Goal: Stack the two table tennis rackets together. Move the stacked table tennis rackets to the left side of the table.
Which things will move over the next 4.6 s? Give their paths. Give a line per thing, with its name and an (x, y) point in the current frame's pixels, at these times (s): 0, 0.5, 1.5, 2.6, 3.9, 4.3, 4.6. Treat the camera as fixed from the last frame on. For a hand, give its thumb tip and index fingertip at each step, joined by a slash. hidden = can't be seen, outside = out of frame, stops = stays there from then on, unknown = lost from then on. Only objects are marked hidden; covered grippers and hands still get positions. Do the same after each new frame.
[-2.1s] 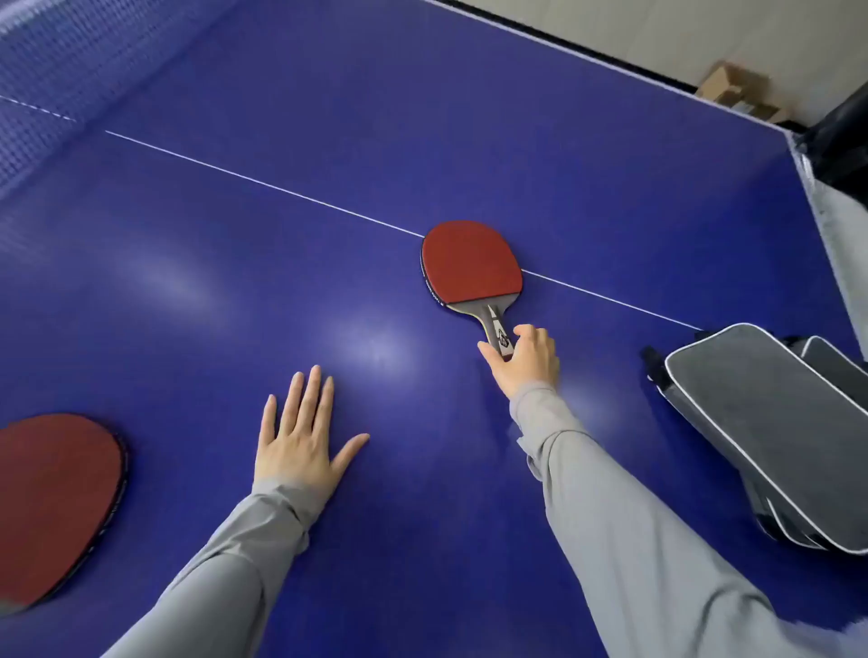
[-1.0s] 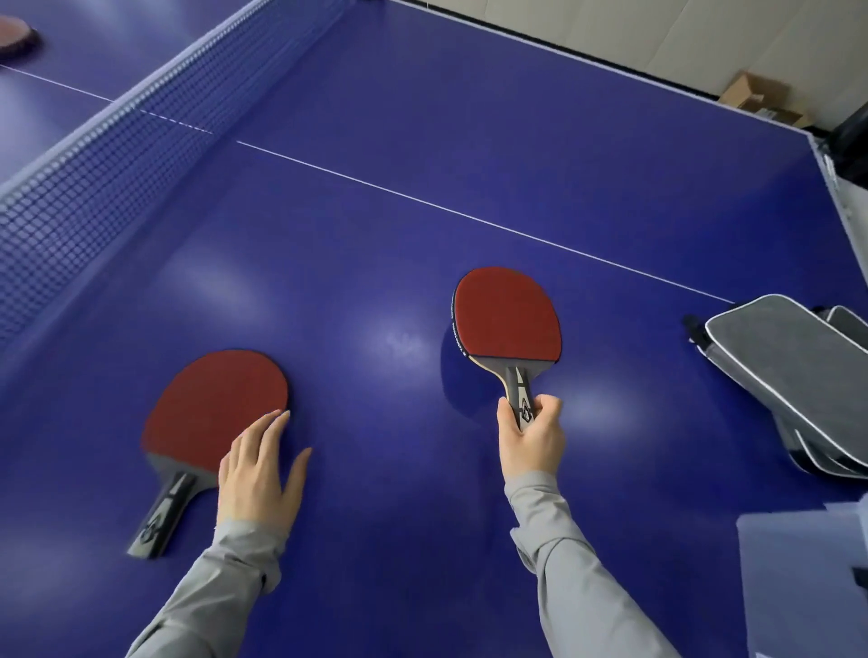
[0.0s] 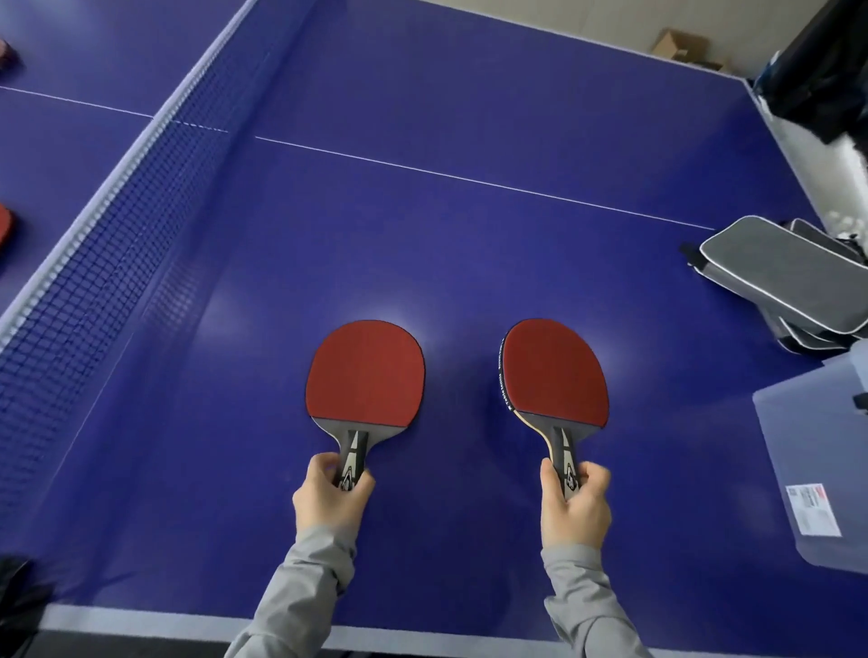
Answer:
red table tennis racket with gray handle: (555, 384) (563, 402) (450, 400) (444, 402) (175, 418) (158, 415) (149, 421)
red table tennis racket with gray handle: (364, 385) (441, 402) (432, 403) (433, 405) (178, 422) (161, 420) (150, 426)
left hand: (366, 469)/(344, 461) (460, 490)/(434, 480) (438, 489)/(432, 479) (432, 489)/(418, 477) (169, 514)/(149, 508) (179, 520)/(108, 500) (266, 497)/(239, 437)
right hand: (547, 461)/(572, 471) (547, 485)/(574, 494) (428, 501)/(454, 479) (525, 500)/(542, 463) (479, 516)/(503, 476) (468, 505)/(495, 462) (490, 503)/(521, 463)

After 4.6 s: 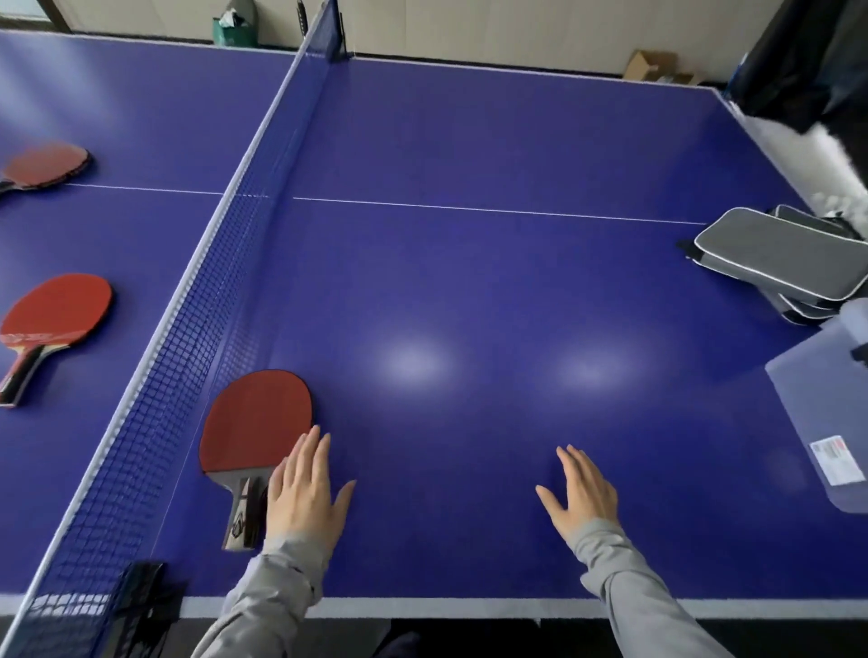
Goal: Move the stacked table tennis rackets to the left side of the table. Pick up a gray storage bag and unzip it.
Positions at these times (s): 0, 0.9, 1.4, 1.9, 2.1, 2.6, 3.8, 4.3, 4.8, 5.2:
gray zippered bag with white piping: (784, 254) (784, 254) (784, 254) (784, 254) (784, 254) (777, 256) outside (719, 270) (594, 340) (590, 374)
left hand: (351, 489)/(323, 441) outside outside outside/(863, 283) outside/(843, 283) outside/(838, 294) outside/(848, 268) (712, 251)/(662, 244) (604, 318)/(567, 268) (608, 362)/(589, 299)
right hand: (539, 481)/(561, 444) outside outside outside outside (852, 239)/(851, 229) outside (834, 270)/(865, 247) (696, 303)/(697, 285) (688, 226)/(681, 220)

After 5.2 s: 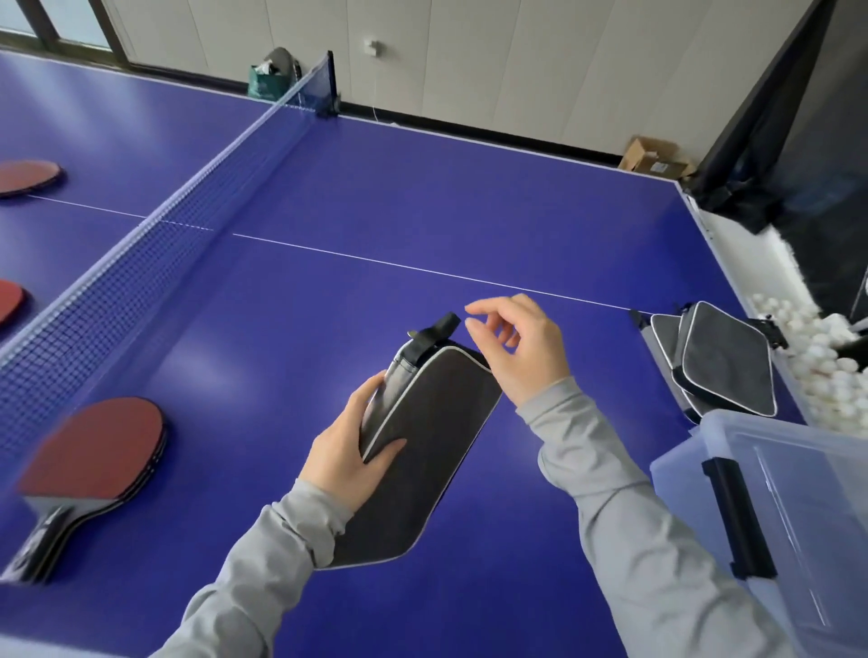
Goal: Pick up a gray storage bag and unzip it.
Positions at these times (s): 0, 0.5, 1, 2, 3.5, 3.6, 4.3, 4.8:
gray zippered bag with white piping: (411, 450) (418, 463) (413, 477) (405, 412) (367, 421) (366, 435) (339, 438) (336, 447)
left hand: (403, 443)/(386, 376) (410, 456)/(406, 388) (401, 464)/(401, 398) (349, 378)/(309, 357) (322, 404)/(271, 399) (317, 409)/(274, 392) (348, 432)/(345, 402) (321, 427)/(321, 394)
right hand: (471, 320)/(467, 314) (448, 346)/(454, 353) (509, 360)/(501, 358) (527, 431)/(526, 435) (507, 454)/(506, 457) (499, 433)/(496, 423) (366, 447)/(365, 439) (351, 449)/(360, 441)

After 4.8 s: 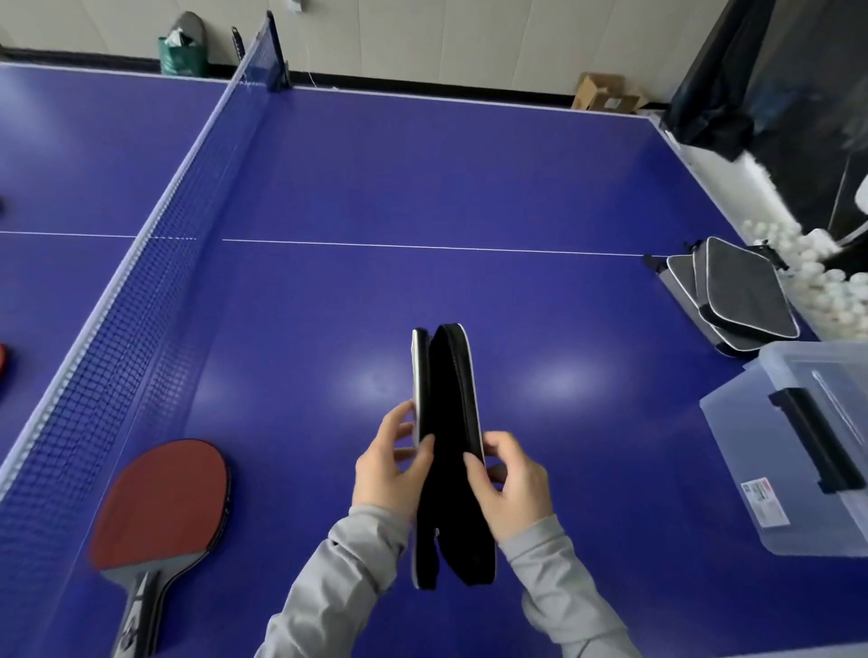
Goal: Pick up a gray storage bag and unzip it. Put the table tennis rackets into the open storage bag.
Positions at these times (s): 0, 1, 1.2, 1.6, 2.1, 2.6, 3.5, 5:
red table tennis racket with gray handle: (159, 517) (159, 517) (159, 517) (159, 517) (159, 517) (165, 513) (338, 455) (497, 463)
red table tennis racket with gray handle: (164, 522) (164, 522) (164, 522) (164, 522) (164, 522) (170, 516) hidden (494, 468)
gray zippered bag with white piping: (452, 454) (445, 499) stops
left hand: (430, 438)/(422, 404) (340, 502)/(319, 463) (405, 511)/(362, 464) (415, 539)/(379, 475) (341, 511)/(305, 484) (180, 616)/(126, 612) (341, 548)/(322, 553) (524, 553)/(500, 544)
right hand: (466, 453)/(472, 444) (560, 510)/(574, 496) (516, 527)/(532, 472) (492, 531)/(510, 468) (496, 526)/(519, 461) (531, 540)/(562, 487) (546, 536)/(575, 488) (558, 549)/(570, 496)

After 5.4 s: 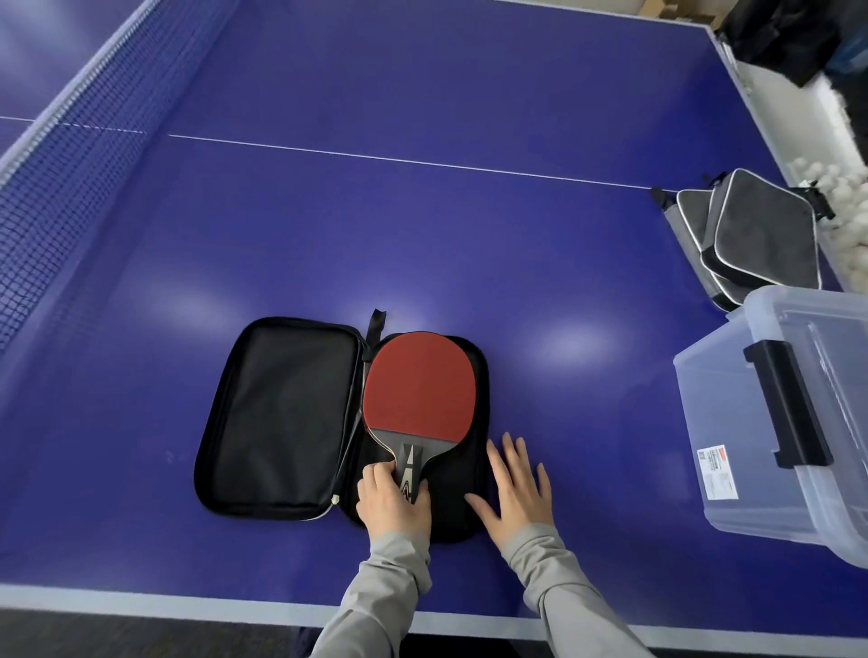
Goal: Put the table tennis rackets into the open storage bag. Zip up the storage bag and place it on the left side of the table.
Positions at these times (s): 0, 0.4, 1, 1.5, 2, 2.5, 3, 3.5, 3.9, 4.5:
gray zippered bag with white piping: (346, 427) (346, 427) (346, 427) (346, 427) (346, 427) (355, 429) (391, 438) (418, 427) (423, 434) (431, 436)
left hand: (424, 487)/(397, 475) (397, 446)/(365, 439) (383, 417)/(365, 395) (391, 422)/(372, 395) (369, 431)/(345, 398) (237, 453)/(213, 445) (326, 489)/(321, 436) (408, 490)/(383, 436) (373, 423)/(343, 404) (408, 415)/(386, 406)
right hand: (468, 489)/(492, 437) (472, 473)/(501, 428) (461, 423)/(479, 392) (464, 427)/(485, 393) (471, 439)/(498, 400) (489, 478)/(514, 437) (458, 434)/(466, 411) (461, 428)/(485, 411) (476, 437)/(496, 425) (489, 446)/(498, 415)

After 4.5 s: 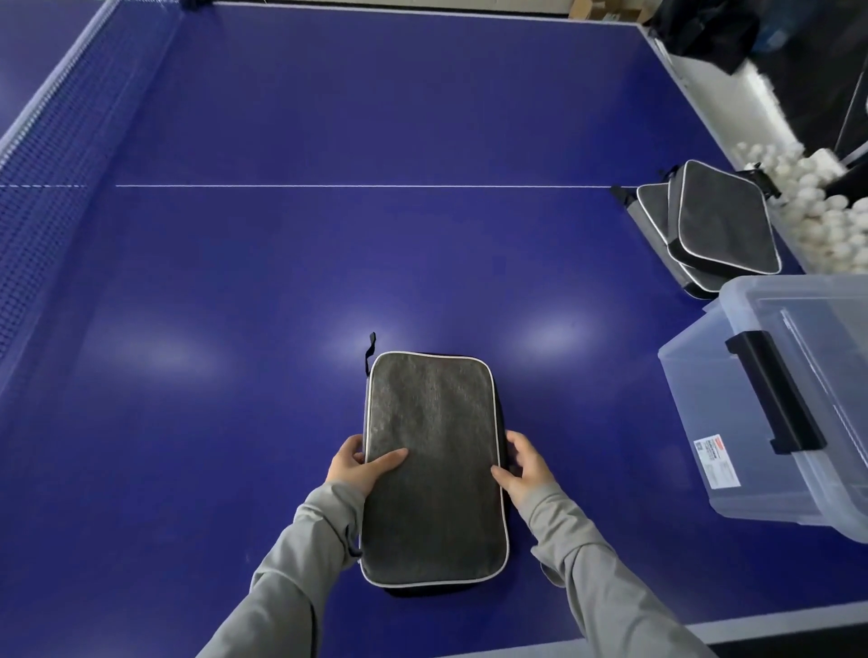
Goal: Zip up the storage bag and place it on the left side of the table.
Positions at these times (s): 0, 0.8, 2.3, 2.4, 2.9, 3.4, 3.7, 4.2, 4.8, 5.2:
gray zippered bag with white piping: (434, 468) (413, 427) (388, 399) (391, 403) (394, 412) (405, 435) (407, 443) (403, 463) stops
left hand: (410, 453)/(384, 444) (382, 417)/(338, 425) (353, 389)/(300, 400) (352, 388)/(300, 392) (351, 406)/(309, 377) (353, 431)/(326, 377) (360, 444)/(339, 369) (375, 468)/(363, 375) (393, 451)/(400, 368) (405, 451)/(413, 371)
right hand: (494, 470)/(498, 436) (534, 460)/(544, 443) (515, 478)/(521, 491) (529, 464)/(539, 476) (532, 419)/(547, 428) (515, 387)/(528, 391) (515, 371)/(522, 369) (539, 334)/(540, 329) (497, 318)/(493, 313) (479, 325)/(469, 318)

